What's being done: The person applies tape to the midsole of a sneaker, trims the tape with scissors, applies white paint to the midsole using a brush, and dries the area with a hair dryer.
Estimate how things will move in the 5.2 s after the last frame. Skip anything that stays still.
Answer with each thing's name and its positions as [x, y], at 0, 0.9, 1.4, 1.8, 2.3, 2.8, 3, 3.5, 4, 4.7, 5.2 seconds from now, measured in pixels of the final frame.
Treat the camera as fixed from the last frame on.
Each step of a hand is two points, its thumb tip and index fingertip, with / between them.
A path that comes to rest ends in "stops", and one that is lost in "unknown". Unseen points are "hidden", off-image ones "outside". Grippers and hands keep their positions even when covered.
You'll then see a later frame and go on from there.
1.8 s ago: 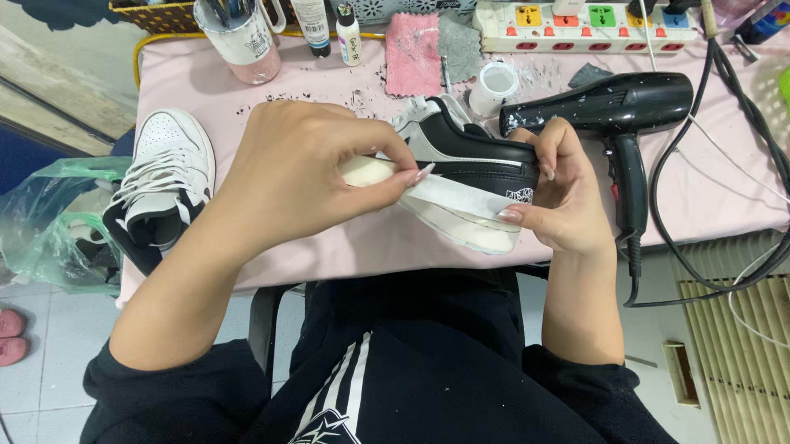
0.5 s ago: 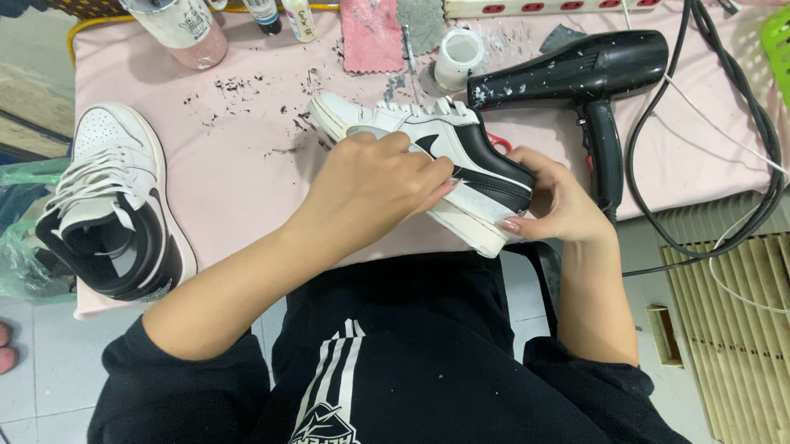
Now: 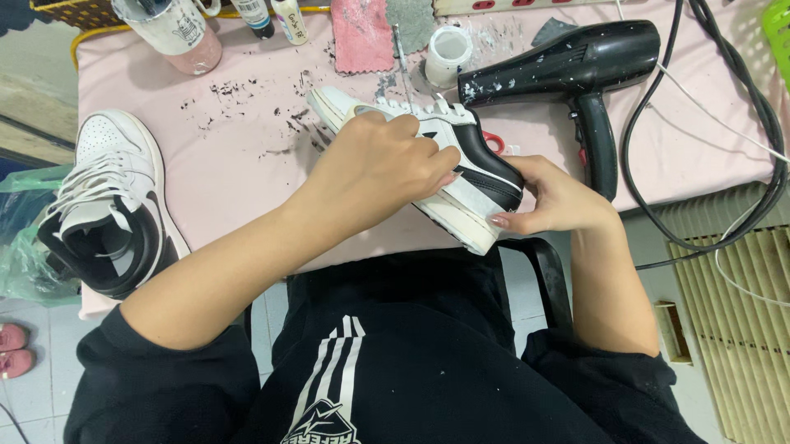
white and black low-top sneaker: [438, 142] [459, 186] [454, 203] [410, 156] [453, 185] [439, 186] [439, 183] [446, 192] [444, 193] [444, 208] [439, 210]
roll of masking tape: [370, 117] [391, 121] [401, 119] [410, 124] [442, 168] [417, 134] [408, 121] [385, 89] [380, 98] [377, 102] [371, 106]
left hand: [446, 178]/[423, 168] [449, 172]/[447, 167] [453, 171]/[452, 164] [462, 170]/[462, 161] [457, 182]/[464, 130] [442, 160]/[416, 141] [435, 159]/[411, 138] [424, 146]/[419, 155] [443, 149]/[452, 135] [443, 197]/[434, 156] [457, 201]/[434, 151]
right hand: [501, 223]/[478, 182] [494, 217]/[491, 191] [488, 214]/[483, 185] [495, 222]/[477, 175] [487, 228]/[478, 179] [481, 221]/[474, 178] [484, 224]/[470, 173] [481, 226]/[463, 184] [479, 207]/[461, 184] [477, 215]/[462, 185] [482, 223]/[465, 180]

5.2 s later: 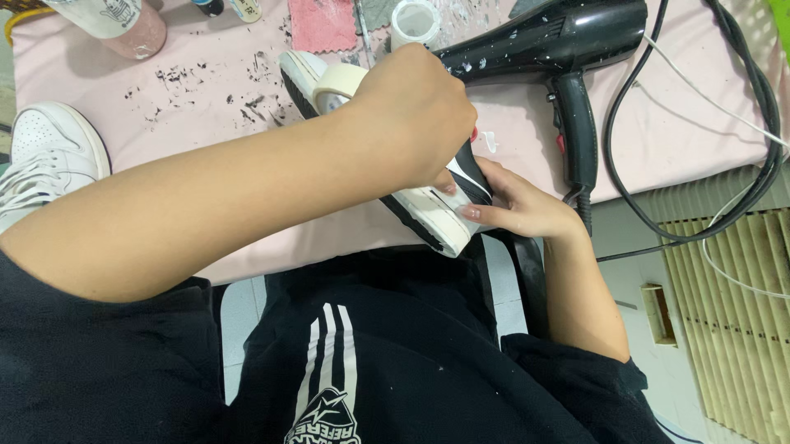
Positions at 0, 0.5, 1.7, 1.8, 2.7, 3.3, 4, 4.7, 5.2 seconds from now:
white and black low-top sneaker: [422, 200] [420, 191] [425, 205] [422, 202] [412, 175] [409, 177] [410, 172] [412, 162] [409, 152]
roll of masking tape: [342, 89] [338, 91] [373, 193] [371, 189] [316, 88] [325, 88] [322, 96] [357, 159] [344, 155]
left hand: [438, 193]/[412, 138] [423, 180]/[407, 130] [446, 191]/[429, 156] [443, 183]/[423, 153] [418, 189]/[375, 157] [419, 181]/[401, 125] [411, 180]/[394, 121] [402, 169]/[399, 115] [395, 147]/[364, 109]
right hand: [466, 214]/[450, 167] [466, 216]/[448, 168] [465, 224]/[464, 203] [470, 221]/[468, 205] [465, 213]/[452, 196] [433, 236]/[450, 202] [433, 238]/[440, 198] [422, 231]/[430, 190] [425, 231]/[435, 180]

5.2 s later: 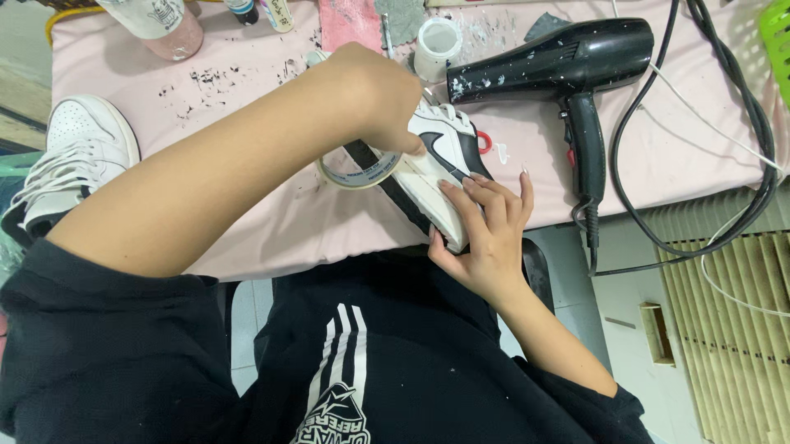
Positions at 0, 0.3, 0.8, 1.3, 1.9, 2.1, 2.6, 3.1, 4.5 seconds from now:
white and black low-top sneaker: [420, 160] [426, 164] [434, 182] [433, 184] [433, 182] [429, 186] [424, 171] [408, 159] [325, 151]
roll of masking tape: [359, 160] [329, 121] [348, 120] [342, 124] [338, 123] [336, 124] [317, 122] [250, 167] [230, 170]
red-handled scissors: [483, 143] [483, 143] [483, 143] [488, 143] [532, 156] [491, 160] [484, 160] [513, 129] [496, 166]
left hand: [408, 154]/[380, 118] [408, 142]/[419, 102] [426, 130]/[431, 124] [425, 131]/[427, 126] [419, 137]/[423, 127] [420, 142]/[436, 121] [405, 127]/[430, 100] [293, 176]/[275, 161] [358, 209]/[294, 152]
right hand: [433, 235]/[445, 186] [420, 238]/[439, 178] [507, 143]/[505, 136] [490, 160]/[506, 148] [570, 193]/[586, 142] [528, 189]/[529, 132] [525, 160]/[528, 141] [536, 155]/[544, 146] [395, 244]/[412, 248]

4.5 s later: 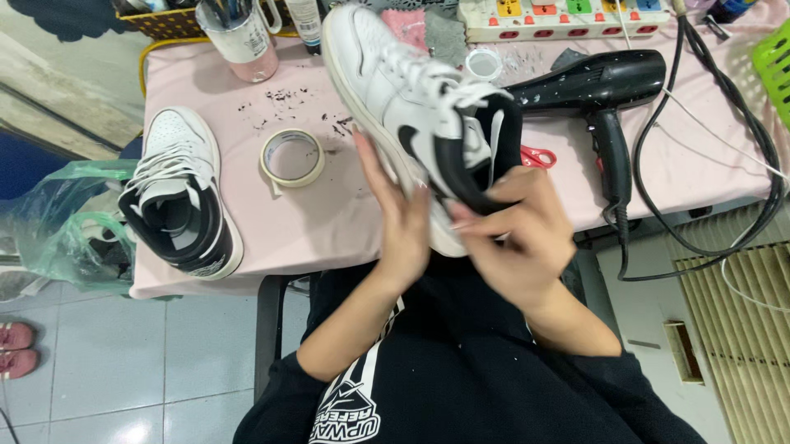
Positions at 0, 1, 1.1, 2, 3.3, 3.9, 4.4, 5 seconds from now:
white and black low-top sneaker: [420, 123] [433, 136] [438, 140] [441, 181] [416, 166] stops
roll of masking tape: [291, 159] [291, 159] [291, 159] [291, 159] [358, 143] [316, 178] [304, 225] [322, 155]
left hand: [421, 187]/[364, 142] [373, 159]/[415, 144] [380, 165]/[420, 154] [359, 194]/[347, 171] [327, 177]/[332, 144] [254, 198]/[277, 201] [268, 238]/[270, 237] [284, 160]/[286, 174]
right hand: [452, 216]/[477, 210] [482, 145]/[454, 121] [478, 151]/[451, 127] [526, 178]/[544, 156] [428, 218]/[434, 182] [466, 183]/[457, 191] [500, 151]/[499, 147] [555, 174]/[564, 167]

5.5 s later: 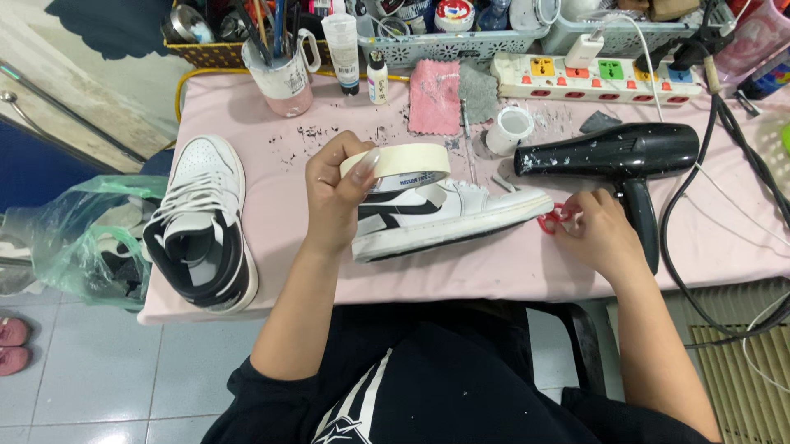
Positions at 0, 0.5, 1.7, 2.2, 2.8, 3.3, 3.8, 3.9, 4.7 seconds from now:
roll of masking tape: [395, 165] [400, 130] [418, 184] [425, 176] [413, 140] [374, 144] [356, 120] [358, 122] hidden
red-handled scissors: [549, 215] [623, 198] [445, 126] [559, 56] [484, 131] [434, 99] [406, 111] [412, 109] [506, 62]
cut strip of masking tape: hidden hidden hidden hidden hidden [383, 53] [339, 103] [336, 113] hidden
left hand: [369, 161]/[360, 177] [372, 124]/[366, 139] [416, 177]/[419, 129] [436, 138]/[432, 131] [440, 72]/[429, 65] [379, 27]/[379, 27] [379, 138]/[336, 106] [379, 142]/[336, 113] unknown
right hand: [549, 231]/[566, 214] [639, 230]/[661, 216] [468, 140]/[483, 80] [516, 62]/[537, 27] [490, 185]/[535, 137] [481, 113]/[485, 93] [425, 141]/[459, 127] [432, 136]/[461, 119] [501, 97]/[527, 93]

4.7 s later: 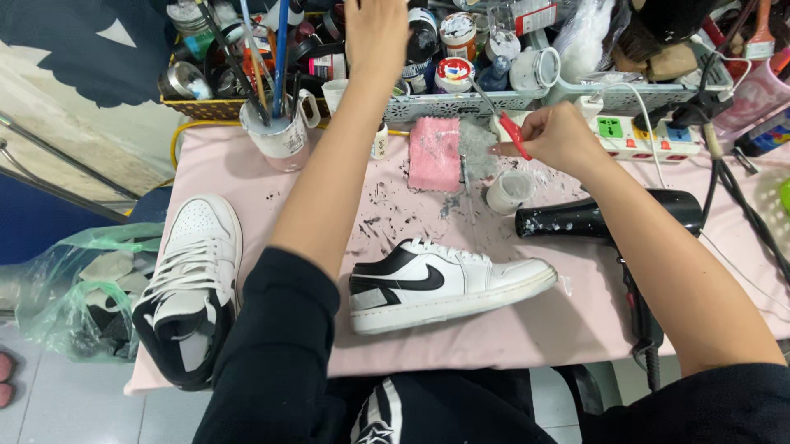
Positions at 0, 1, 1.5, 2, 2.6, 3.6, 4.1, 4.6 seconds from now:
red-handled scissors: [506, 123] [461, 77] [438, 87] hidden hidden hidden hidden hidden
cut strip of masking tape: hidden [378, 63] [390, 172] [386, 292] [400, 309] [411, 318] [411, 326] [414, 329]
right hand: [501, 155]/[528, 151] [491, 91]/[492, 83] [449, 96]/[451, 93] [425, 298]/[419, 289] [429, 315]/[432, 308] [431, 318]/[435, 308] [435, 324]/[454, 316] [437, 327]/[461, 323]

